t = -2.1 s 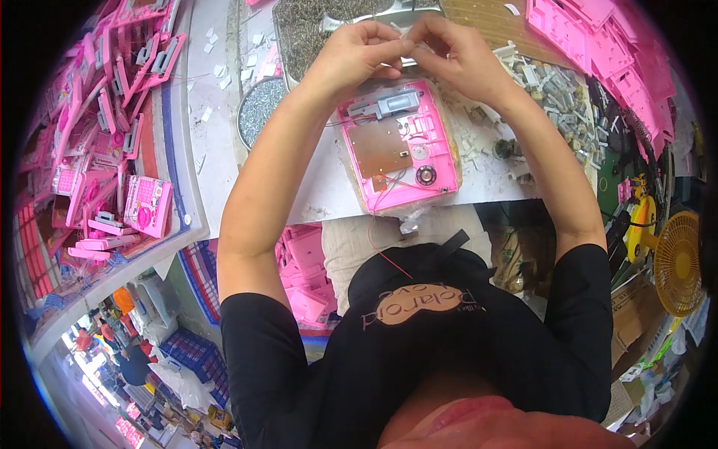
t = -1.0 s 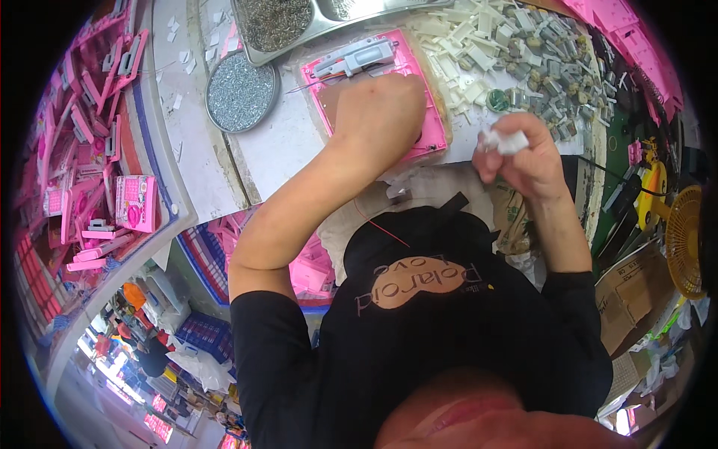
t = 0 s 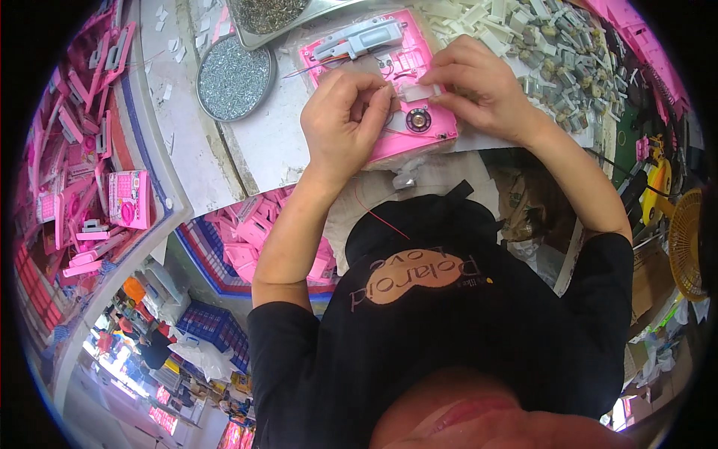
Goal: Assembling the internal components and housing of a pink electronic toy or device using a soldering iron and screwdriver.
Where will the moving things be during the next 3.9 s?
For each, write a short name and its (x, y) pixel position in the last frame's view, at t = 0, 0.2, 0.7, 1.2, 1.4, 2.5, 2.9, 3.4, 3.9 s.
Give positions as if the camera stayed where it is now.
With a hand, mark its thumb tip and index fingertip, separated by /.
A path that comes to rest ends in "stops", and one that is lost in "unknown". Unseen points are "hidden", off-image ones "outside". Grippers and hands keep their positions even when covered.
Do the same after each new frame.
small silver motor: hidden hidden hidden (549, 65) (474, 79) (505, 97) (503, 101) (503, 101) (506, 112)
left hand: (386, 89)/(380, 86) (381, 96)/(377, 91) (378, 98)/(376, 94) (401, 100)/(401, 90) (385, 101)/(385, 92) (401, 128)/(418, 114) (405, 113)/(408, 97) (414, 122)/(413, 113) (417, 127)/(406, 115)
right hand: (442, 97)/(431, 82) (425, 97)/(424, 84) (513, 76)/(525, 51) (544, 71)/(551, 51) (461, 92)/(452, 69) (507, 111)/(484, 73) (504, 114)/(482, 78) (504, 115)/(487, 84) (503, 124)/(493, 92)

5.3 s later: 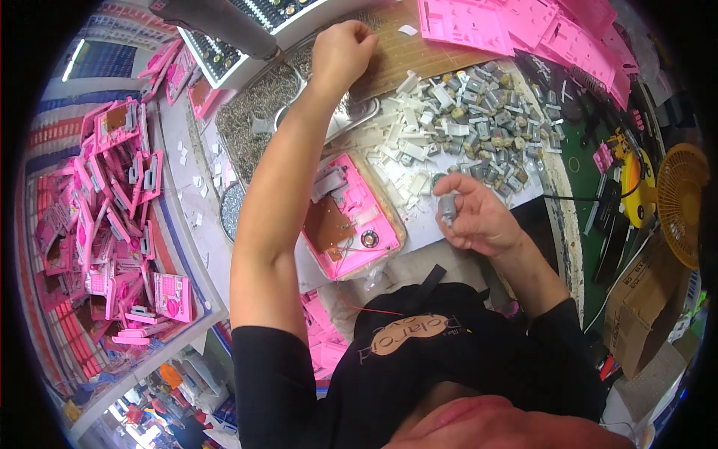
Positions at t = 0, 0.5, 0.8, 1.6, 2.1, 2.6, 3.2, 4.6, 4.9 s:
small silver motor: (448, 207) (462, 204) (498, 189) (485, 195) (491, 197) (495, 198) (491, 199) outside outside
brown cardboard sheet: (421, 54) (421, 54) (421, 54) (421, 54) (421, 54) (421, 54) (421, 54) (408, 49) (398, 48)
left hand: (375, 39)/(368, 36) (372, 27)/(361, 25) (367, 22)/(356, 23) (362, 16)/(358, 20) (359, 16)/(358, 18) (362, 16)/(361, 20) (372, 21)/(369, 20) (362, 86)/(364, 85) (372, 94)/(377, 92)
right hand: (456, 231)/(434, 189) (466, 226)/(449, 185) (494, 215)/(487, 169) (482, 217)/(479, 173) (486, 223)/(484, 178) (490, 224)/(489, 178) (486, 226)/(485, 180) outside outside

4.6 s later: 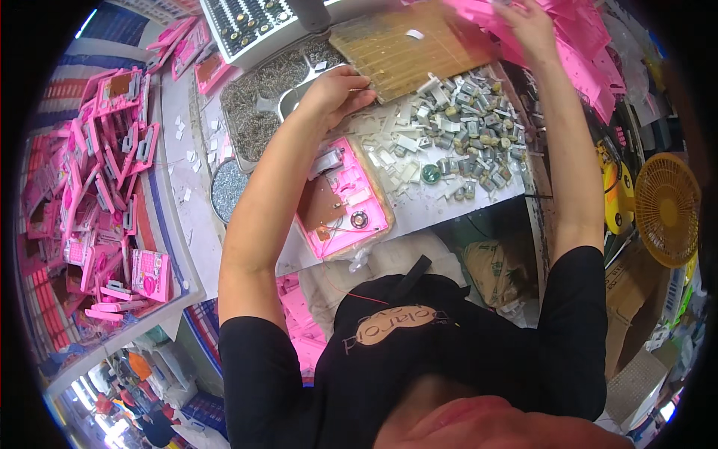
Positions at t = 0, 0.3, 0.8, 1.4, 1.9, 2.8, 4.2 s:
small silver motor: (516, 6) (527, 13) (518, 95) (513, 104) (505, 120) (435, 170) (374, 234)
brown cardboard sheet: (413, 49) (400, 48) (387, 84) stops
left hand: (365, 79)/(367, 79) (374, 87)/(378, 87) (350, 52)/(341, 55) (341, 50)/(333, 54) (337, 42)/(328, 45) (378, 225)/(381, 216) (371, 245)/(363, 238)
right hand: (494, 6)/outside (521, 16)/(527, 9) (511, 108)/(519, 79) (505, 120)/(514, 86) (500, 140)/(507, 104) (442, 182)/(427, 160) (389, 237)/(372, 231)

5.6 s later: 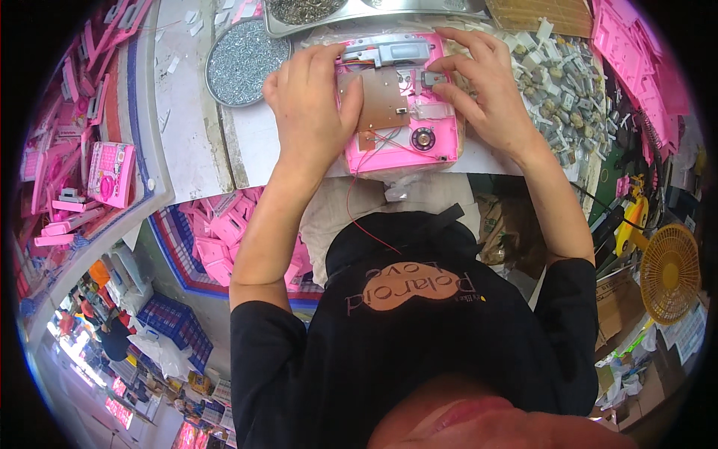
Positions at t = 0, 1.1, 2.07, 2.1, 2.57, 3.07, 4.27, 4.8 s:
black soldering iron: hidden hidden hidden hidden hidden (657, 193) (522, 139) (515, 145)
left hand: (361, 84)/(352, 61) (380, 115)/(377, 109) (427, 79)/(433, 64) (424, 77)/(430, 65) (380, 72)/(380, 73) (393, 74)/(393, 73) (420, 80)/(417, 74) (420, 78)/(417, 72)
right hand: (440, 87)/(434, 67) (440, 84)/(435, 64) (443, 71)/(445, 61) (441, 72)/(444, 63) (537, 118)/(551, 115) (656, 164)/(657, 168) (494, 130)/(512, 115) (488, 135)/(505, 120)

